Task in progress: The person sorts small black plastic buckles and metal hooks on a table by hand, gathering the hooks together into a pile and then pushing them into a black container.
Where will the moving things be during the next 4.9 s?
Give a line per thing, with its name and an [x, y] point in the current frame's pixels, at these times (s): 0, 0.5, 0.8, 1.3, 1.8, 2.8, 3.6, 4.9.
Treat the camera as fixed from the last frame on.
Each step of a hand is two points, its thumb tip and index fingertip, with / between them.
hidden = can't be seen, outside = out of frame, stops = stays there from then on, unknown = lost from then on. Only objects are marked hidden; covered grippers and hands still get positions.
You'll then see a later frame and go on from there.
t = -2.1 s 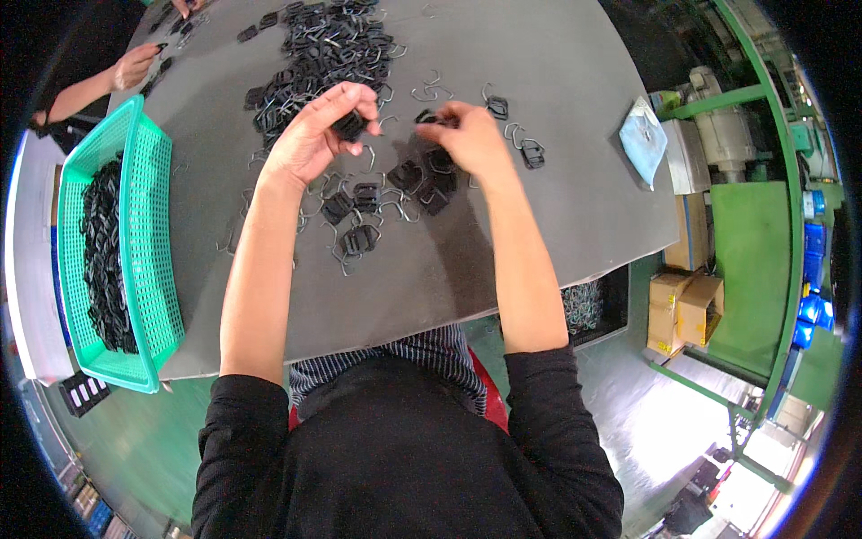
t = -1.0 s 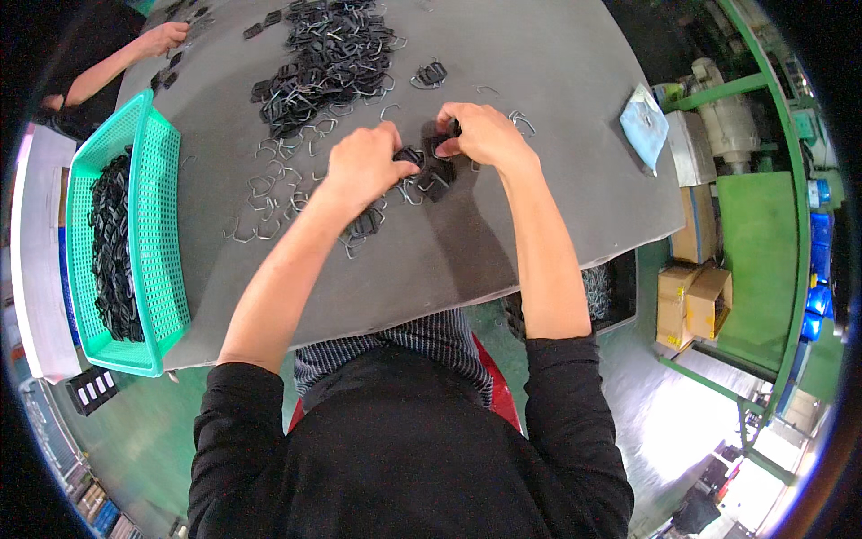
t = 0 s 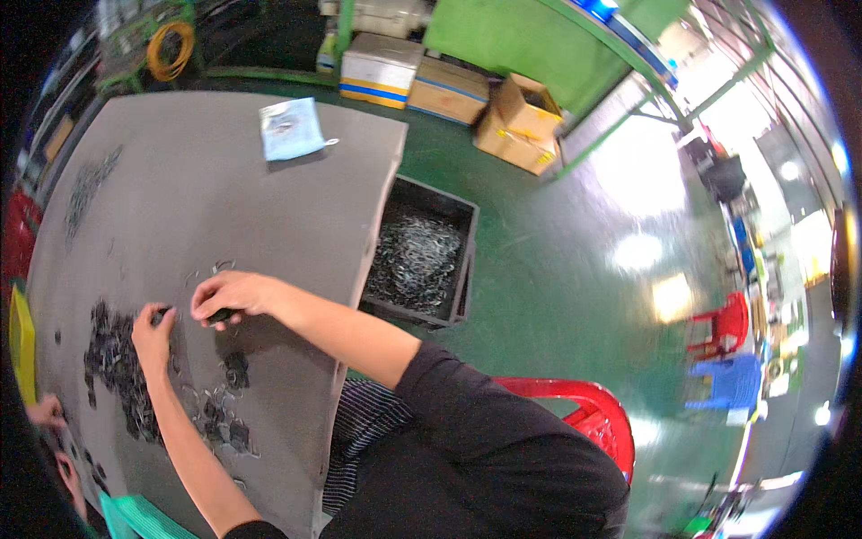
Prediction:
handful of black buckles: [160, 317] [169, 377] [173, 404] [193, 401] [191, 396] [188, 385] [178, 459] outside
handful of black buckles: [220, 314] [170, 348] [190, 327] [230, 289] [250, 303] hidden [235, 339] [191, 359]
left hand: [166, 312]/[158, 310] [156, 347]/[161, 343] [142, 383]/[153, 372] [203, 385]/[197, 384] [240, 380]/[217, 361] [183, 378]/[181, 369] [157, 442]/[161, 427] unknown
right hand: [193, 315]/[193, 314] [163, 345]/[167, 334] [186, 310]/[187, 302] [220, 291]/[227, 283] [228, 286]/[223, 293] [231, 370]/[220, 352] [209, 349]/[207, 338] [174, 378]/[177, 373]

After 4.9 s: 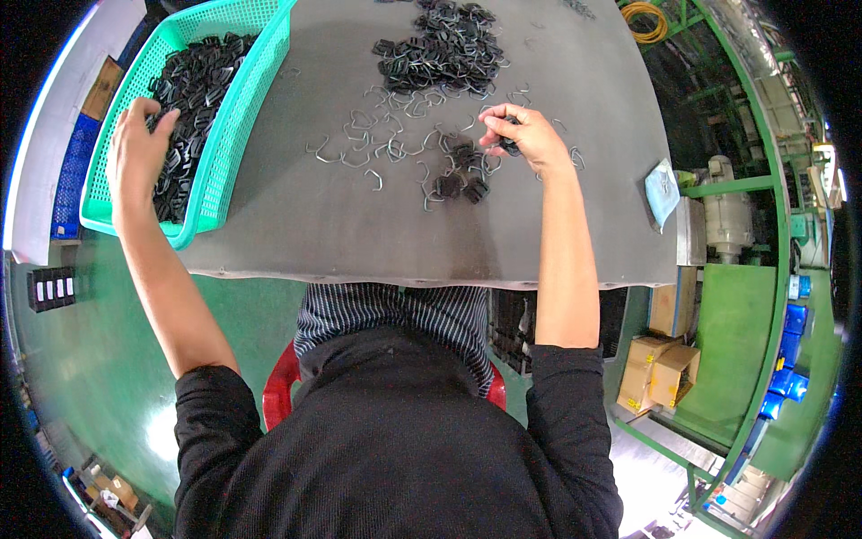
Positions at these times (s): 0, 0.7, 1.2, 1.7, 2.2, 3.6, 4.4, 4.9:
bunch of metal hooks: [380, 135] [380, 135] [380, 135] [380, 135] [380, 135] [380, 135] [440, 159] [418, 166]
handful of black buckles: [509, 137] [506, 148] [478, 151] [501, 188] [483, 188] hidden hidden hidden
small cluster of black buckles: [461, 172] [461, 172] [461, 173] [428, 165] [403, 161] hidden hidden hidden
left hand: [170, 106]/[154, 103] [489, 133]/[484, 126] [445, 180]/[439, 158] [427, 156]/[427, 141] [404, 158]/[412, 140] [406, 147]/[412, 131] [403, 133]/[395, 98] [406, 148]/[406, 121]
right hand: [487, 117]/[483, 118] [517, 114]/[506, 108] [468, 156]/[475, 142] [487, 198]/[497, 192] [480, 207]/[497, 194] [496, 113]/[514, 92] [546, 159]/[557, 145] [414, 150]/[429, 119]

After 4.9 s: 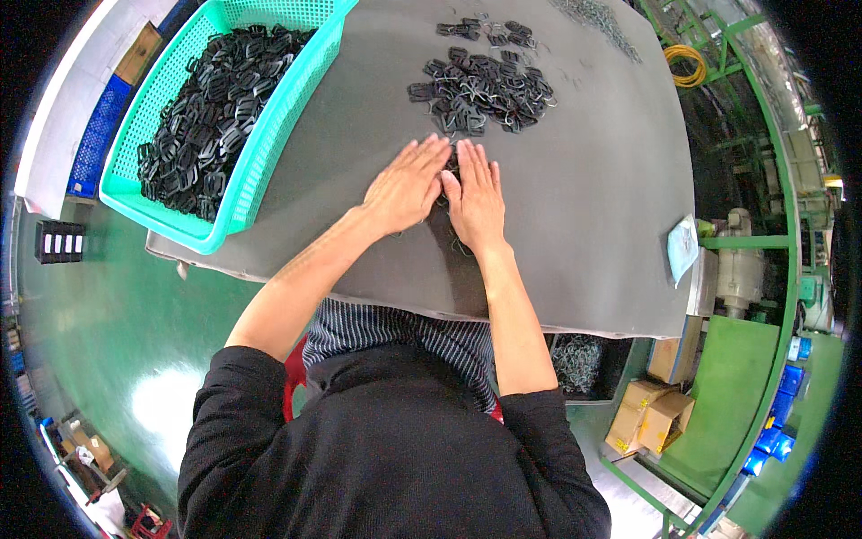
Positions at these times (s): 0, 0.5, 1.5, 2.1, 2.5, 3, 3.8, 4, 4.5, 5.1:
pile of black buckles mixed with hooks: [485, 92] [485, 92] [485, 92] [488, 115] [500, 137] [502, 129] stops
bunch of metal hooks: [450, 195] [472, 209] hidden hidden hidden hidden hidden hidden hidden hidden
left hand: [440, 175]/[444, 146] [309, 134]/[333, 114] [405, 113]/[392, 88] [488, 93]/[484, 77] [446, 114]/[446, 97] [412, 113]/[411, 104] [385, 115]/[382, 114] [411, 144]/[402, 128] [390, 84]/[366, 83] [443, 101]/[426, 86]
right hand: [448, 178]/[467, 147] [414, 186]/[424, 157] [607, 291]/[629, 278] [490, 130]/[503, 87] [558, 153]/[557, 136] [535, 151]/[541, 137] [429, 173]/[441, 154] [479, 141]/[485, 138] [433, 131]/[453, 117] [470, 90]/[485, 93]

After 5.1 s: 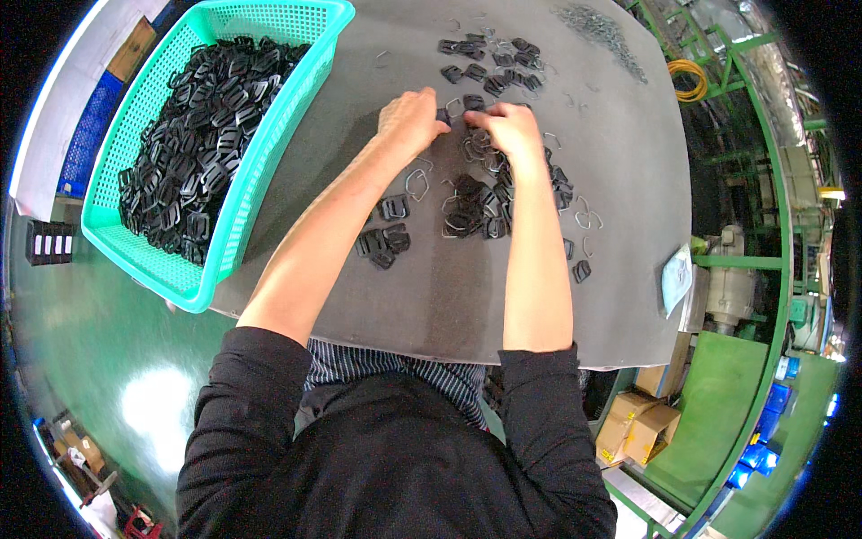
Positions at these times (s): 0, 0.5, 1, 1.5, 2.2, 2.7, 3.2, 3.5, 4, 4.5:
small cluster of black buckles: [382, 244] [382, 244] [382, 244] [390, 238] [359, 216] hidden hidden hidden hidden hidden
left hand: [445, 128]/[427, 109] [351, 185]/[339, 176] [220, 121]/[196, 112] [380, 238]/[372, 220] [365, 221]/[360, 208] [388, 205]/[373, 199] [379, 173]/[358, 175] [233, 108]/[215, 105] [372, 263]/[358, 245] [344, 227]/[346, 218]
right hand: [474, 118]/[490, 120] [385, 160]/[404, 144] [282, 52]/[314, 27] [460, 180]/[462, 165] [471, 192]/[475, 182] [424, 155]/[449, 149] [444, 182]/[467, 160] [401, 143]/[421, 116] [317, 150]/[333, 125] [304, 158]/[314, 121]

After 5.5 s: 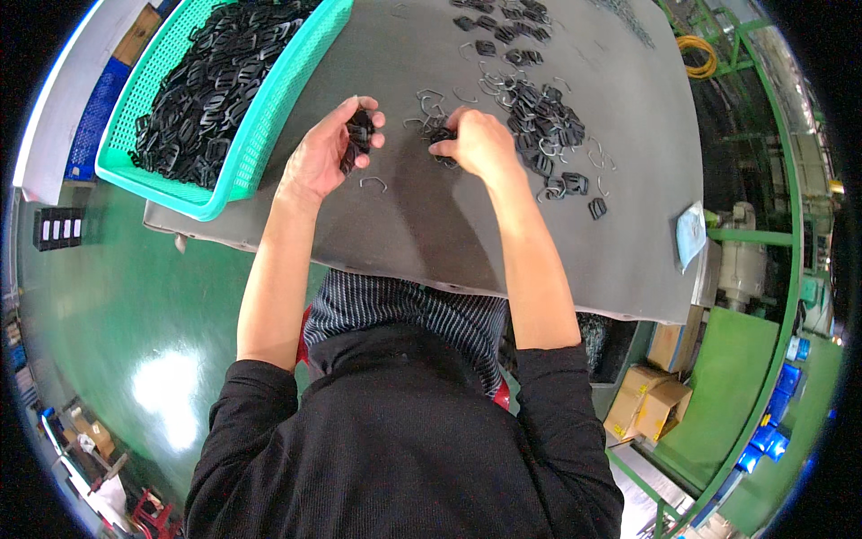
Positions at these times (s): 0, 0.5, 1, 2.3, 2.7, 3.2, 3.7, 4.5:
handful of black buckles: [357, 137] [426, 180] [467, 125] [479, 105] [489, 161] hidden hidden hidden
left hand: [356, 102]/[374, 105] [455, 150]/[456, 158] [487, 134]/[480, 120] [498, 117]/[482, 105] [500, 172]/[488, 154] [437, 136]/[429, 122] [451, 178]/[448, 150] [453, 88]/[434, 88]
right hand: [435, 149]/[453, 135] [551, 153]/[548, 139] [555, 164]/[559, 155] [544, 151]/[546, 156] [521, 185]/[543, 176] [466, 148]/[481, 139] [503, 52]/[516, 18] [588, 131]/[595, 113]

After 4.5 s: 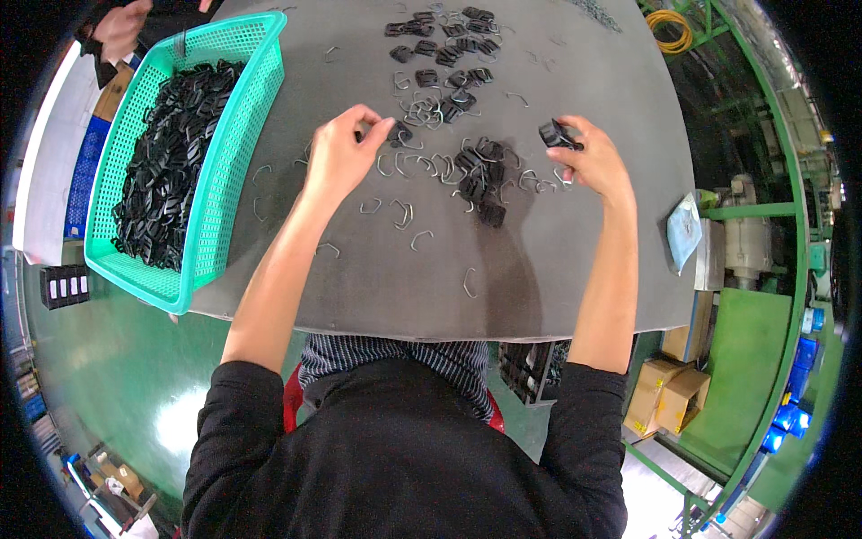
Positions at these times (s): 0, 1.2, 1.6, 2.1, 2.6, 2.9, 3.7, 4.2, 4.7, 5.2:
pile of black buckles mixed with hooks: [480, 172] [480, 172] [480, 172] [480, 172] [480, 172] [480, 172] [480, 172] [480, 172] [515, 179] [482, 184]
handful of black buckles: hidden [303, 210] [327, 206] [328, 204] [322, 179] [368, 154] [310, 117] hidden hidden hidden
left hand: [391, 132]/[375, 135] [310, 207]/[288, 200] [341, 212]/[315, 197] [346, 212]/[329, 197] [314, 139]/[333, 164] [385, 117]/[387, 139] [333, 118]/[309, 115] [139, 163]/[135, 161] [521, 179]/[512, 158] [451, 155]/[448, 144]
right hand: [548, 147]/[555, 124] [499, 114]/[496, 107] [410, 137]/[431, 126] [474, 144]/[476, 125] [451, 150]/[464, 136] [557, 115]/[550, 114] [487, 143]/[500, 135] [170, 125]/[193, 65] [537, 154]/[544, 145] [467, 179]/[490, 166]

